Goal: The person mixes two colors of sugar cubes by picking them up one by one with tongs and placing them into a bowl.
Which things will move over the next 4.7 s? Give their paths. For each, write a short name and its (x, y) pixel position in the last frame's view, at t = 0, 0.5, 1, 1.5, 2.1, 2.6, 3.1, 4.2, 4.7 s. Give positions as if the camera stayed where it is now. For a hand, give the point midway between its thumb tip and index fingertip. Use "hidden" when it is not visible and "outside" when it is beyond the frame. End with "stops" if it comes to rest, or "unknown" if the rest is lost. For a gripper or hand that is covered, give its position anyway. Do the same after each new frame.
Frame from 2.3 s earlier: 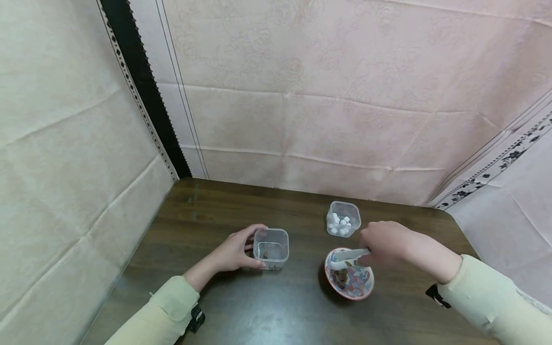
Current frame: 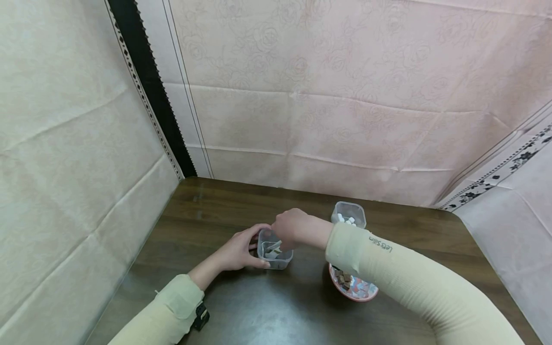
white plastic tongs: (275, 248) (279, 241) (299, 238) (333, 242) (364, 254) (365, 260) (364, 257) (297, 237) (281, 244)
right hand: (279, 243) (290, 237) (315, 237) (348, 246) (378, 259) (379, 264) (378, 261) (312, 237) (294, 238)

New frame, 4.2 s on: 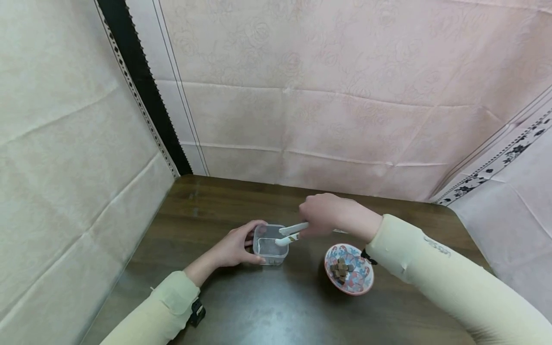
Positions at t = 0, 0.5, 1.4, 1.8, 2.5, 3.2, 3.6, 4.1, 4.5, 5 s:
white plastic tongs: (292, 233) (276, 241) (274, 245) (273, 240) (273, 246) (280, 234) (308, 230) (339, 239) (356, 253) (361, 263)
right hand: (307, 233) (288, 234) (281, 236) (284, 232) (277, 236) (292, 229) (324, 232) (357, 242) (373, 255) (376, 263)

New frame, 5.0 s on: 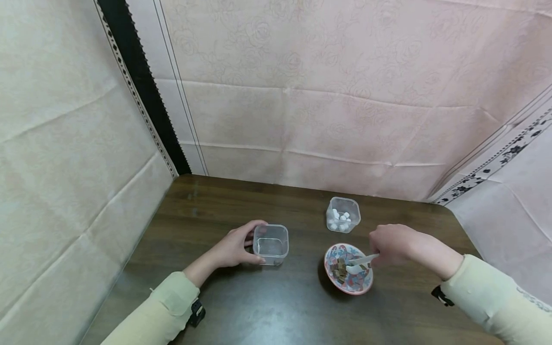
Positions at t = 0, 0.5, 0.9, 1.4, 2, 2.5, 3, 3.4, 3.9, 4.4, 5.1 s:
white plastic tongs: (361, 263) (358, 254) (336, 238) (297, 232) (275, 239) (275, 247) (277, 251) (278, 252) (271, 250) (264, 247) (280, 233)
right hand: (376, 263) (373, 255) (350, 243) (316, 230) (288, 231) (284, 239) (278, 243) (278, 244) (271, 244) (272, 241) (297, 226)

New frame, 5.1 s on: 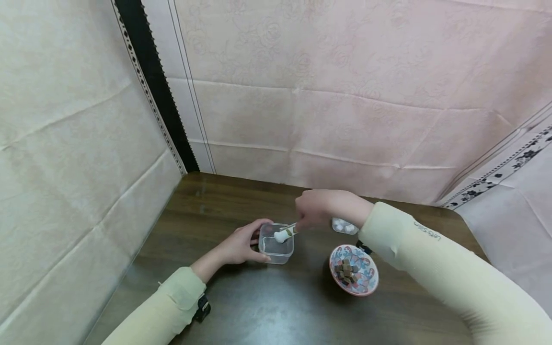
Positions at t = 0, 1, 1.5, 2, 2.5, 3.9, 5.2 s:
white plastic tongs: (286, 232) (350, 241) (364, 257) (365, 263) (366, 255) (371, 241) (359, 213)
clear square plastic container: (276, 243) (277, 243) (277, 243) (276, 243) (273, 247) (259, 230) (259, 230)
left hand: (271, 241) (271, 241) (271, 241) (270, 240) (266, 239) (289, 223) (346, 209)
right hand: (303, 225) (370, 240) (382, 257) (384, 267) (387, 260) (390, 249) (378, 217)

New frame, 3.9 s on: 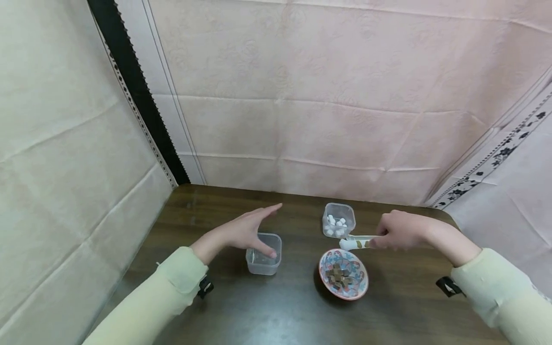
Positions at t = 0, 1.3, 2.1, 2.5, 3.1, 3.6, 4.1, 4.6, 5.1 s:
white plastic tongs: (357, 242) (346, 216) (340, 217) stops
left hand: (277, 229) (334, 213) (334, 217) stops
right hand: (375, 249) (364, 219) (354, 218) (353, 220) (351, 218) (348, 219) (347, 219) (349, 219) (351, 221)

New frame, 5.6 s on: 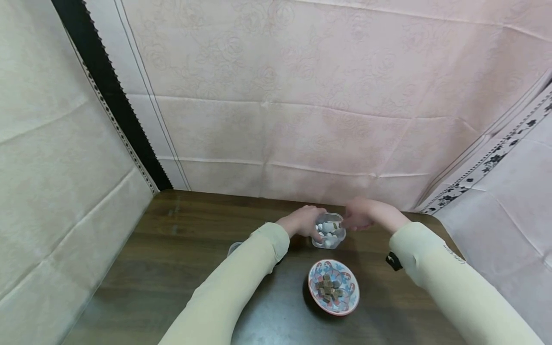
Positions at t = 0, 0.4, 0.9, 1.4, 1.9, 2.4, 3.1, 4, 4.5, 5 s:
white plastic tongs: (334, 226) (345, 226) (352, 252) (346, 276) (344, 267) (343, 228) (332, 225) (327, 226) (331, 225) (342, 226)
right hand: (348, 228) (359, 232) (369, 258) (364, 281) (366, 271) (360, 235) (342, 227) (334, 224) (343, 226) (357, 232)

